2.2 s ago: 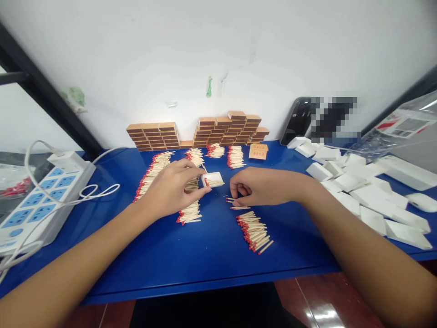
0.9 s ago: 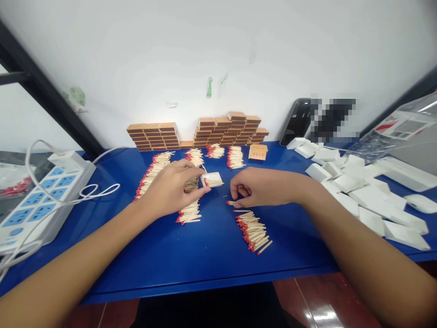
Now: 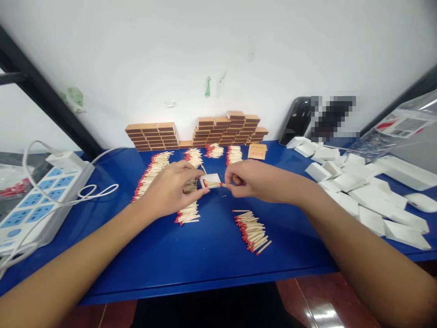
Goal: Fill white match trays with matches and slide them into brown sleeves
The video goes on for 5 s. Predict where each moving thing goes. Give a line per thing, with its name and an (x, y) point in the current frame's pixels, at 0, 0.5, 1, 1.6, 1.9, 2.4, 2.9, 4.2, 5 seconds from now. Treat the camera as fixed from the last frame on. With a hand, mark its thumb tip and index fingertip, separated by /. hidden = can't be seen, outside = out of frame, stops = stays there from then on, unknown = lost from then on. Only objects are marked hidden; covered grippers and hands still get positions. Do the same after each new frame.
white match tray: (210, 181) (212, 185) (215, 189) (216, 192) (215, 192) (215, 191) stops
left hand: (208, 189)/(206, 176) (211, 193)/(209, 180) (214, 197)/(210, 184) (213, 201)/(215, 190) (213, 201)/(213, 189) (212, 200)/(211, 194) (211, 200)/(212, 187) (210, 196)/(212, 180) (210, 196)/(212, 180)
right hand: (232, 191)/(233, 191) (217, 182)/(220, 183) (223, 189)/(226, 190) (226, 192)/(227, 194) (225, 192)/(227, 195) (223, 193)/(228, 198) (220, 190)/(217, 195) (243, 214)/(242, 208) (240, 212)/(241, 205)

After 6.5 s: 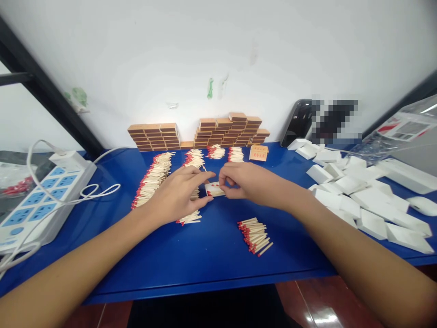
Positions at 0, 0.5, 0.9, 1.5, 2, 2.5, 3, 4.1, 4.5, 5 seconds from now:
small bunch of red-tipped matches: hidden hidden (247, 221) (243, 218) (239, 211) (238, 208) (228, 189) (217, 188) stops
right hand: (226, 190)/(227, 189) (222, 189)/(224, 190) (220, 184)/(222, 188) (247, 218)/(247, 213) (249, 211)/(247, 212) (249, 209)/(248, 211) (237, 194)/(237, 194) (227, 189)/(227, 190) stops

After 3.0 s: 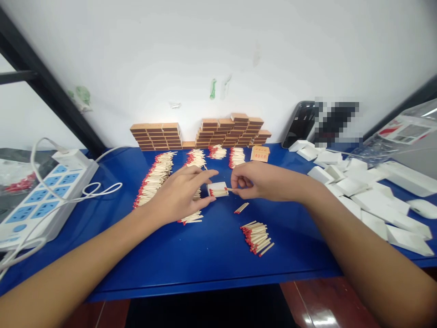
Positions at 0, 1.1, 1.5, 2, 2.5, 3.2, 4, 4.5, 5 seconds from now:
small bunch of red-tipped matches: (230, 190) (219, 189) (218, 190) (218, 190) (218, 190) hidden hidden hidden hidden
small bunch of red-tipped matches: (241, 209) (241, 209) (241, 209) (241, 209) (241, 209) (238, 210) (232, 208) (218, 188) hidden
right hand: (239, 194)/(239, 195) (228, 189)/(229, 190) (227, 193)/(226, 193) (227, 192)/(226, 192) (227, 191)/(227, 190) (244, 210)/(247, 210) (245, 213)/(243, 214) (225, 192)/(223, 191) (257, 226)/(248, 217)

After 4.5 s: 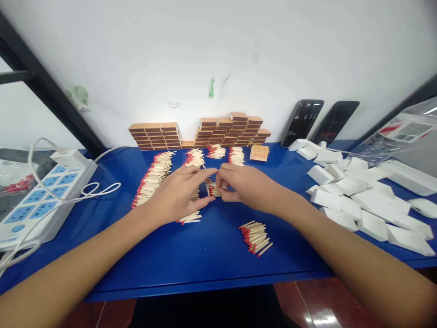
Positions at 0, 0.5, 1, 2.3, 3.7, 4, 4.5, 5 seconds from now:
small bunch of red-tipped matches: (247, 225) (247, 225) (244, 219) (237, 201) (218, 188) (217, 191) (217, 190) hidden
small bunch of red-tipped matches: hidden hidden (244, 221) (240, 207) stops
right hand: (224, 191)/(221, 191) (255, 226)/(247, 216) (252, 222)/(251, 221) (241, 203)/(243, 203) (220, 187)/(224, 189) (222, 189)/(226, 192) (230, 194)/(232, 195) (232, 190)/(232, 191)

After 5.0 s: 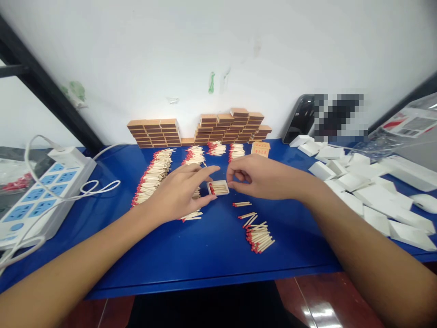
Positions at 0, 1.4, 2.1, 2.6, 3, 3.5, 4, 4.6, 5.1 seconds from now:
small bunch of red-tipped matches: (242, 204) (221, 185) (219, 186) hidden hidden hidden hidden hidden hidden
small bunch of red-tipped matches: (248, 217) (248, 217) (248, 217) (248, 217) (245, 218) (232, 210) (225, 213) (218, 186) (218, 186)
right hand: (233, 187)/(233, 188) (234, 189)/(232, 187) (222, 183)/(224, 186) (255, 216)/(248, 211) (251, 217)/(249, 213) (244, 210)/(241, 211) (238, 216)/(242, 217) (223, 186)/(223, 188) (222, 183)/(224, 186)

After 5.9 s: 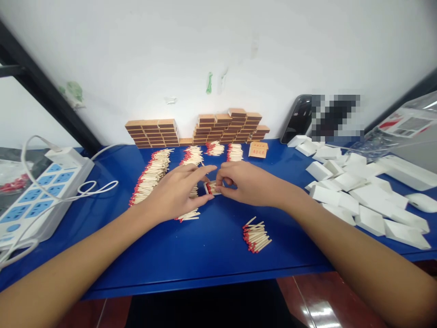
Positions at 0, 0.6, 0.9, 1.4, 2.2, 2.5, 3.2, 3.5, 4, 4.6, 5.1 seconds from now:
small bunch of red-tipped matches: hidden (250, 223) (250, 223) (247, 221) (239, 209) (237, 209) (237, 212) (226, 203) (225, 205) (223, 205) (218, 227)
left hand: (212, 195)/(217, 170) (212, 196)/(217, 172) (213, 197)/(212, 188) (211, 195)/(213, 178) (211, 195)/(214, 175) stops
right hand: (221, 188)/(223, 190) (224, 182)/(221, 185) (247, 209)/(245, 203) (250, 219)/(250, 214) (248, 216)/(247, 209) (250, 224)/(250, 213) (239, 214)/(242, 212) (227, 204)/(232, 205) (226, 203)/(231, 207) (229, 208)/(231, 209) (224, 229)/(235, 233)

